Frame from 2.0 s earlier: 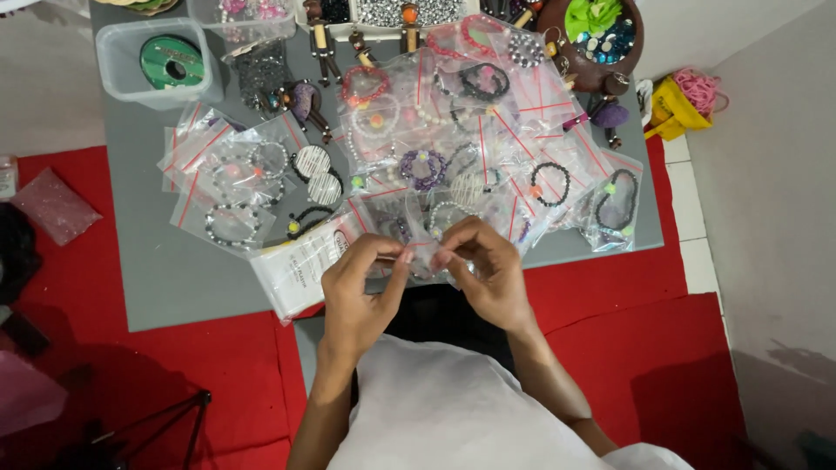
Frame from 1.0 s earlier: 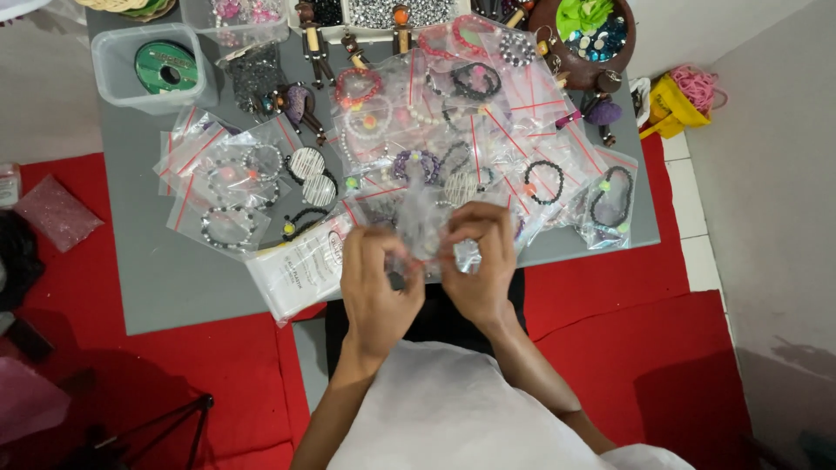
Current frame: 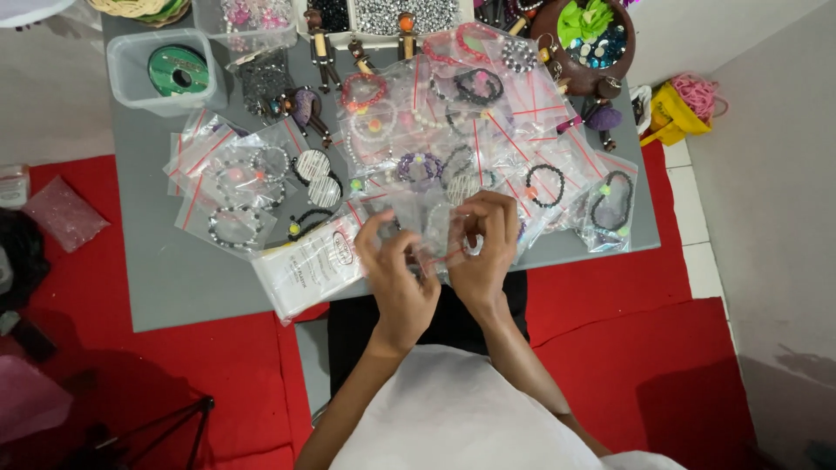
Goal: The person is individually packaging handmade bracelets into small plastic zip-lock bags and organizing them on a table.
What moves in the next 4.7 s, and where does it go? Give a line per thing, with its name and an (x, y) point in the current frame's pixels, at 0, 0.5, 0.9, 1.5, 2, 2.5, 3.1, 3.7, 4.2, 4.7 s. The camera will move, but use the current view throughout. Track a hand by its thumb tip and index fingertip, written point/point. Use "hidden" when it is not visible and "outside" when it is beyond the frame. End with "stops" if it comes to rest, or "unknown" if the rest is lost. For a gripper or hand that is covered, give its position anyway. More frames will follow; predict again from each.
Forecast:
clear zip-lock bag with red strip: (426, 230) (424, 231) (425, 232) (424, 227) (404, 227) (424, 220) (420, 220) (398, 222) (387, 227) (386, 229)
left hand: (416, 250)/(415, 240) (398, 238)/(368, 214) (397, 238)/(379, 216) (419, 240)/(404, 222) (391, 243)/(383, 231) (429, 230)/(408, 233) (408, 242)/(399, 262) (381, 246)/(393, 251) (382, 238)/(393, 250) (382, 239)/(386, 247)
right hand: (463, 212)/(461, 209) (457, 213)/(455, 209) (451, 214)/(461, 208) (455, 203)/(461, 201) (427, 222)/(447, 209) (432, 228)/(442, 237) (436, 218)/(446, 232) (409, 220)/(418, 226) (398, 213)/(413, 213) (406, 208)/(411, 204)

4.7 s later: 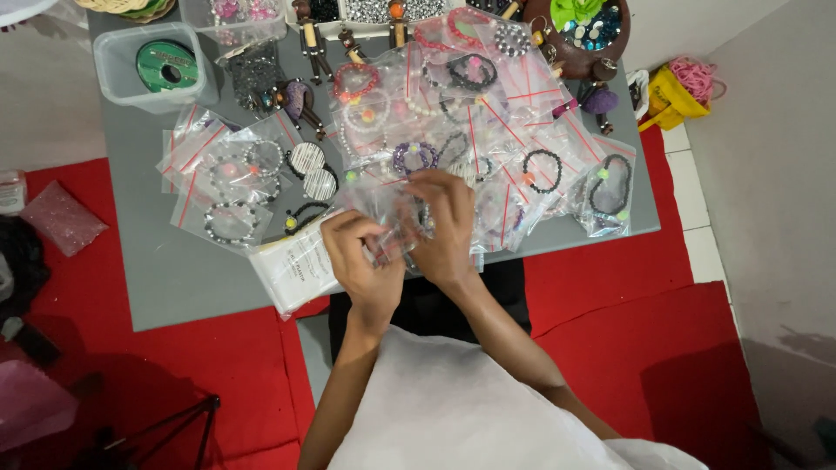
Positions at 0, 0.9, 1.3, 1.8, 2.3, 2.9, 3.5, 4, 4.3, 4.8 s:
clear zip-lock bag with red strip: (383, 218) (388, 212) (388, 198) (400, 200) (402, 202) (393, 207) (219, 206) (228, 210) stops
black bracelet with striped white disc: (313, 171) (313, 171) (313, 171) (313, 171) (313, 171) (313, 171) (313, 171) (313, 171) (308, 162) (320, 130)
left hand: (378, 228)/(383, 236) (367, 225)/(373, 233) (393, 199)/(366, 202) (380, 211)/(383, 221) (389, 218)/(388, 227) (397, 224)/(394, 213) (211, 243)/(185, 229) (226, 238)/(202, 224) (230, 238)/(207, 223) (225, 238)/(209, 227)
right hand: (402, 196)/(406, 191) (415, 189)/(423, 214) (416, 204)/(420, 203) (436, 196)/(442, 196) (438, 193)/(440, 191) (414, 202)/(415, 193) (327, 197)/(315, 192) (328, 177)/(328, 169) (325, 187)/(333, 166) (341, 135)/(336, 135)

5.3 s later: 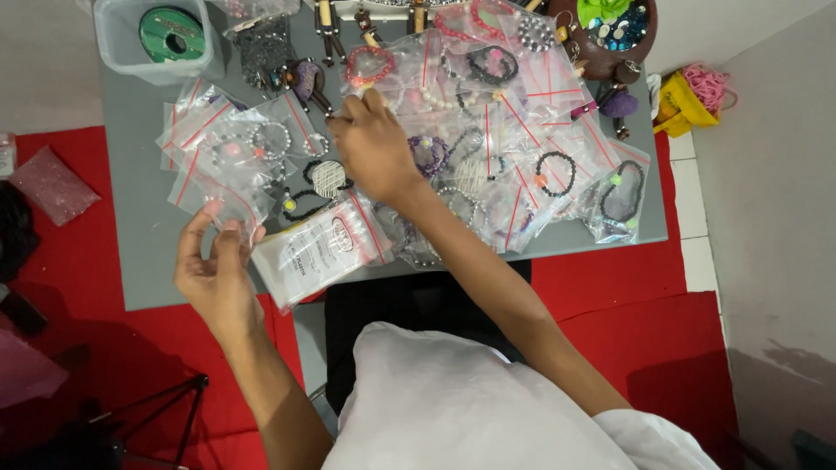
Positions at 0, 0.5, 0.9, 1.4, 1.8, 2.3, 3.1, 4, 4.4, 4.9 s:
clear zip-lock bag with red strip: (235, 197) (242, 197) (315, 186) (399, 177) (411, 173) (421, 184) (407, 219) (430, 211) (428, 214) (420, 222)
small silver and white bead bracelet: (316, 145) (350, 150) (387, 156) (442, 179) (430, 187) (438, 198) (448, 225) (453, 207) (453, 217) (449, 225)
left hand: (232, 229)/(214, 210) (244, 227)/(225, 202) (315, 210)/(297, 177) (404, 201)/(388, 164) (408, 198)/(398, 160) (413, 197)/(410, 165) (405, 210)/(386, 183) (437, 216)/(426, 207) (456, 227)/(445, 208) (449, 237)/(434, 208)
right hand: (339, 141)/(339, 139) (337, 149)/(331, 128) (393, 154)/(393, 133) (442, 190)/(448, 172) (441, 185)/(435, 186) (438, 196)/(433, 193) (455, 220)/(447, 213) (458, 200)/(470, 192) (454, 210)/(468, 205) (447, 217)/(454, 208)

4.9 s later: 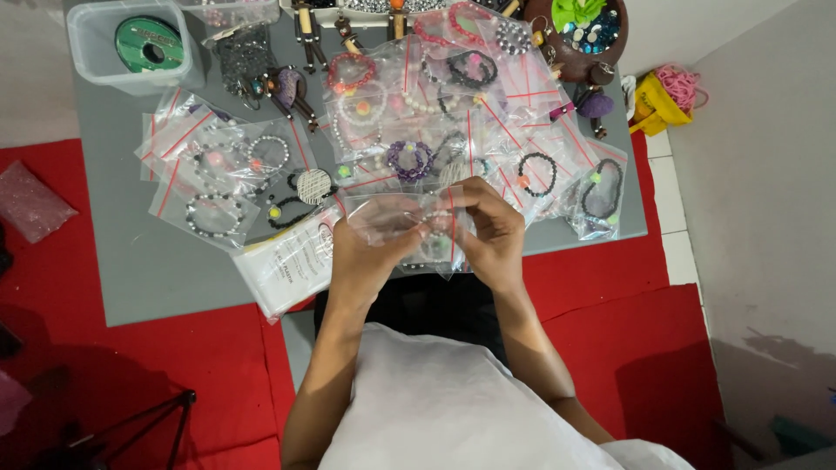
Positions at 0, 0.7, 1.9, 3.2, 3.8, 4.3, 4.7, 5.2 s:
clear zip-lock bag with red strip: (408, 222) (431, 223) (424, 207) (443, 226) (437, 219) (431, 198) stops
small silver and white bead bracelet: (436, 223) (433, 238) (428, 235) (404, 223) (403, 231) (397, 218) stops
left hand: (436, 235)/(421, 208) (419, 222)/(415, 198) (434, 230)/(416, 196) (398, 217)/(386, 200) (400, 211)/(392, 201) (402, 220)/(391, 202) (406, 218)/(397, 205) (403, 216)/(403, 208)
right hand: (434, 216)/(441, 207) (478, 218)/(463, 223) (482, 193)/(476, 188) (480, 220)/(486, 234) (469, 191)/(460, 200) (501, 171)/(485, 178) (486, 192)/(486, 200) (490, 197)/(489, 204)

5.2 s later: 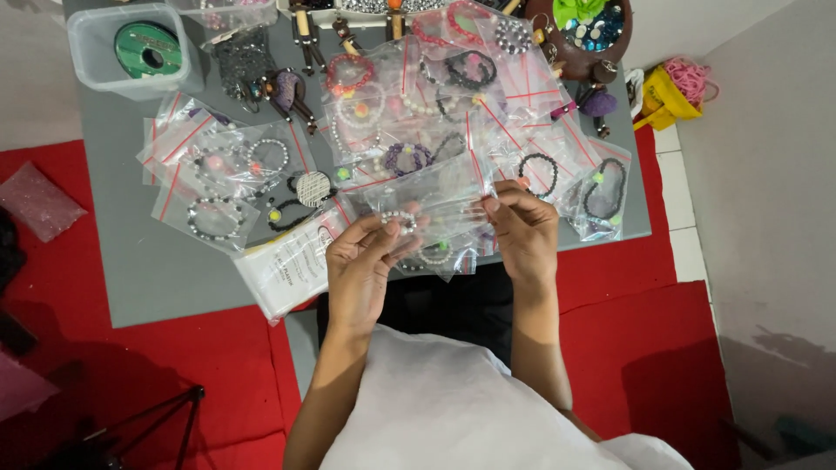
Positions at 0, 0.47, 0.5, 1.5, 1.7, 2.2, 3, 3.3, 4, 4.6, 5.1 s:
clear zip-lock bag with red strip: (434, 206) (437, 209) (437, 209) (430, 214) (429, 216) (430, 215) (418, 222) (451, 261) (438, 208) (441, 208) (459, 205)
small silver and white bead bracelet: (398, 223) (405, 226) (405, 226) (412, 232) (411, 233) (407, 233) (407, 267) (407, 282) (405, 224) (401, 225) hidden
left hand: (400, 224)/(401, 216) (392, 224)/(395, 223) (392, 225)/(395, 224) (401, 234)/(398, 219) (404, 232)/(399, 219) (407, 231)/(391, 215) (351, 214)/(436, 238) (393, 250)/(428, 217) (420, 246)/(413, 227) (409, 247)/(398, 230) (399, 244)/(372, 199)
right hand: (490, 203)/(488, 210) (493, 207)/(493, 213) (492, 207)/(493, 213) (495, 209)/(498, 208) (489, 210)/(493, 211) (488, 211)/(494, 214) (475, 229)/(480, 220) (490, 235)/(485, 253) (485, 206)/(480, 195) (491, 205)/(488, 199) (471, 219)/(470, 206)

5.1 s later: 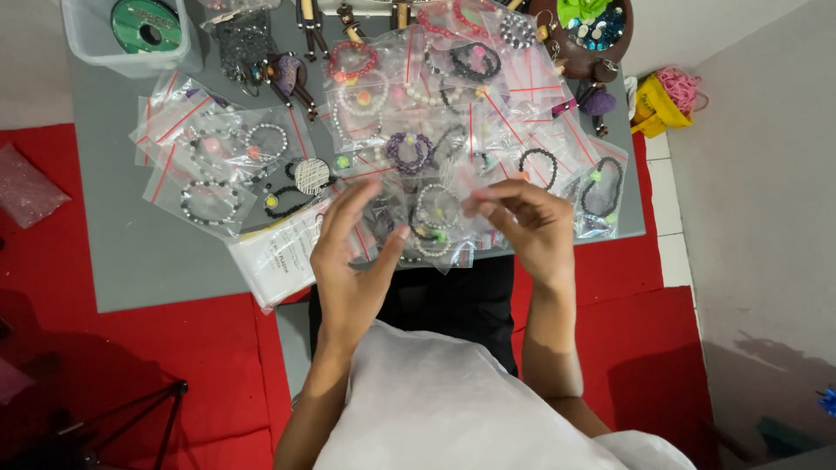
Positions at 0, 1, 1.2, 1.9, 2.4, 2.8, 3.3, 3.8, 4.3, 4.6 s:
clear zip-lock bag with red strip: (464, 193) (433, 247) (430, 250) (427, 253) (422, 254) (414, 254) (411, 260) (416, 261) (433, 257) (431, 264)
left hand: (404, 229)/(379, 182) (426, 241)/(438, 245) (425, 243)/(432, 251) (418, 246)/(424, 258) (405, 246)/(413, 256) (386, 247)/(394, 257) (377, 253)/(380, 262) (378, 252)/(381, 261) (398, 253)/(404, 261) (414, 262)/(415, 268)
right hand: (476, 207)/(475, 194) (434, 255)/(434, 240) (436, 252)/(434, 246) (429, 253)/(430, 248) (421, 258)/(427, 248) (415, 256)/(419, 251) (425, 265)/(425, 258) (439, 260)/(438, 249) (446, 279)/(459, 254) (438, 268)/(445, 255)

